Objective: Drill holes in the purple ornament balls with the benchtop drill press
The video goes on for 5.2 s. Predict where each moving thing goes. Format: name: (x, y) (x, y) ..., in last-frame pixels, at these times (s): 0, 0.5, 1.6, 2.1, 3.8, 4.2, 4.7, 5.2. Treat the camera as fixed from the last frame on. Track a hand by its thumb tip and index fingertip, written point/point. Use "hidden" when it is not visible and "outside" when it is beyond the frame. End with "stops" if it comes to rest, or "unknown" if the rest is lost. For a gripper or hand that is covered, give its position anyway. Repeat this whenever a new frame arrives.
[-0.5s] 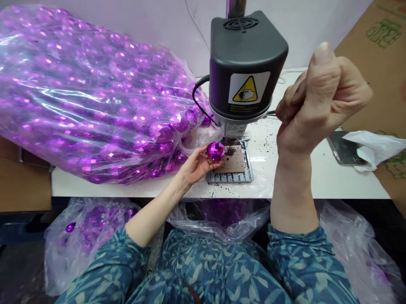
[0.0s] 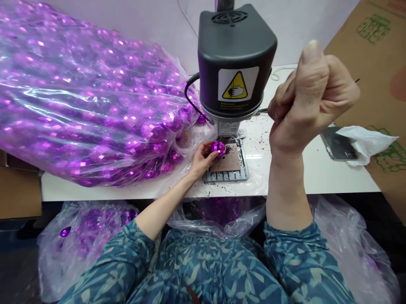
drill press feed lever: (264, 111) (264, 110) (260, 122) (261, 115) stops
purple ornament ball: (218, 149) (225, 153) (225, 154) (224, 154) hidden hidden hidden hidden
purple ornament ball: hidden hidden hidden hidden hidden (194, 143) (217, 149) (220, 152)
left hand: (219, 151)/(214, 143) (228, 159)/(222, 146) (228, 162)/(223, 148) (229, 161)/(222, 147) (189, 143)/(191, 141) (196, 146)/(193, 135) (221, 153)/(215, 142) (223, 155)/(219, 145)
right hand: (317, 44)/(288, 102) (311, 50)/(288, 102) (291, 132)/(280, 146) (301, 90)/(281, 133) (317, 58)/(284, 114) (318, 60)/(283, 116) (315, 63)/(282, 115) (319, 67)/(282, 117)

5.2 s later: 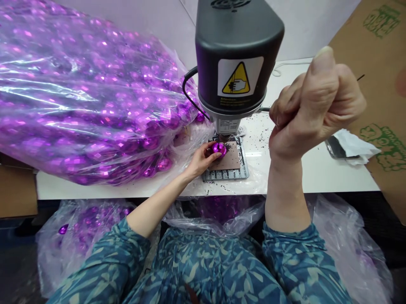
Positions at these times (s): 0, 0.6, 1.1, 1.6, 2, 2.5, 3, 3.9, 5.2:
drill press feed lever: (265, 110) (265, 107) (268, 99) (268, 98) (269, 96) (267, 101) (263, 114) (263, 113) (266, 103)
left hand: (223, 153)/(219, 143) (224, 157)/(219, 144) (230, 156)/(225, 143) (218, 152)/(216, 142) (220, 150)/(218, 141) (229, 158)/(224, 145) (229, 158)/(223, 145) (229, 157)/(223, 146) (205, 124)/(204, 119)
right hand: (332, 56)/(286, 114) (325, 25)/(292, 96) outside/(305, 62) outside/(301, 60) outside/(297, 48) outside/(301, 65) (314, 88)/(289, 136) (300, 101)/(287, 138) (328, 27)/(290, 100)

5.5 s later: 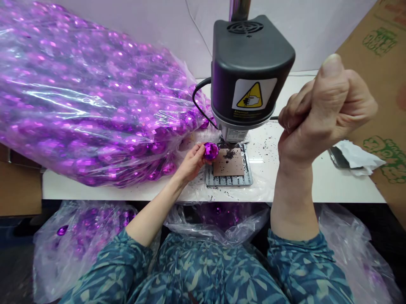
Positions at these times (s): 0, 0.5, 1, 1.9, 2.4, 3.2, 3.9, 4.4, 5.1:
drill press feed lever: (274, 118) (275, 120) (276, 121) (270, 130) (271, 129) (278, 101) (287, 93) (288, 92) (278, 102)
purple ornament ball: (211, 152) (220, 159) (229, 160) (228, 158) (229, 157) (213, 166) hidden hidden hidden
left hand: (206, 145)/(209, 146) (222, 159)/(218, 152) (233, 164)/(229, 153) (233, 164)/(227, 153) (234, 162)/(227, 152) (207, 158)/(212, 160) (206, 140)/(209, 136) unknown
right hand: (334, 63)/(298, 116) (335, 65)/(297, 114) (341, 57)/(305, 119) (299, 142)/(292, 160) (306, 126)/(295, 155) (300, 17)/(298, 56) (301, 14)/(300, 57) (304, 11)/(297, 60) (307, 13)/(297, 59)

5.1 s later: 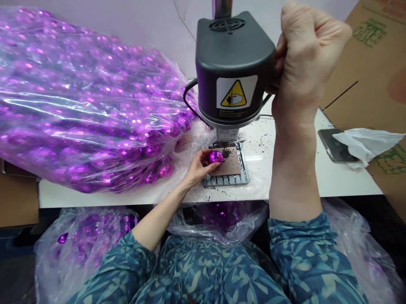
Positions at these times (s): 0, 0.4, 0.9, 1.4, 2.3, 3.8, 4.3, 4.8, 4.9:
drill press feed lever: (266, 99) (266, 100) (266, 101) (260, 122) (259, 129) (261, 112) (261, 115) stops
purple ornament ball: (216, 158) (220, 158) (224, 158) (224, 159) (224, 158) hidden hidden hidden hidden
purple ornament ball: hidden hidden hidden hidden hidden (205, 129) (210, 152) (222, 157) (224, 158)
left hand: (220, 163)/(212, 151) (225, 165)/(220, 151) (229, 167)/(222, 152) (230, 167)/(222, 152) (230, 167)/(222, 152) (211, 131)/(209, 126) (209, 151)/(209, 146) (227, 163)/(221, 149) (228, 165)/(223, 151)
right hand: (288, 6)/(280, 54) (288, 5)/(280, 55) (288, 4)/(281, 58) (319, 88)/(278, 137) (280, 146)/(272, 163) (318, 43)/(280, 108) (320, 51)/(280, 107) (318, 49)/(284, 104) (316, 49)/(284, 104)

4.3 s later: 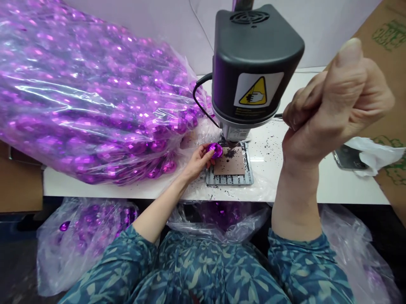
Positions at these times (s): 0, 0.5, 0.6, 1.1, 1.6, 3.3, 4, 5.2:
drill press feed lever: (279, 117) (282, 117) (282, 117) (276, 125) (273, 130) (279, 113) (281, 117) (279, 121)
purple ornament ball: (215, 151) (227, 157) (229, 158) (229, 158) (229, 158) hidden hidden hidden
purple ornament ball: hidden hidden hidden hidden hidden hidden (219, 153) (229, 158)
left hand: (215, 150)/(215, 144) (232, 163)/(226, 148) (232, 165)/(228, 150) stops
right hand: (362, 49)/(300, 109) (360, 46)/(306, 106) (357, 47)/(306, 106) (330, 109)/(299, 150) (292, 151)/(288, 165) (354, 38)/(300, 109) (355, 49)/(302, 108) (354, 68)/(303, 129)

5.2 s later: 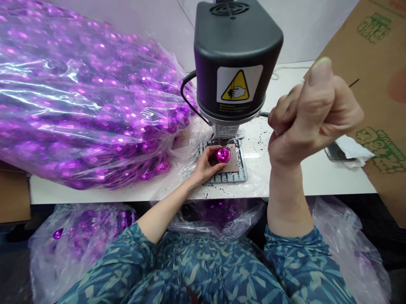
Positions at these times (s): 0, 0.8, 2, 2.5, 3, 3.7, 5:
drill press feed lever: (264, 115) (261, 125) (264, 110) (265, 110) (265, 110) (265, 113) (263, 116)
purple ornament ball: hidden hidden hidden hidden (197, 133) (209, 156) (223, 154)
left hand: (229, 165)/(221, 149) (228, 165)/(221, 149) (179, 133)/(183, 129) unknown
right hand: (330, 56)/(288, 122) (281, 146)/(279, 160) (336, 31)/(285, 107) (337, 33)/(285, 102) (333, 40)/(284, 107) (331, 47)/(288, 106) (323, 77)/(286, 129)

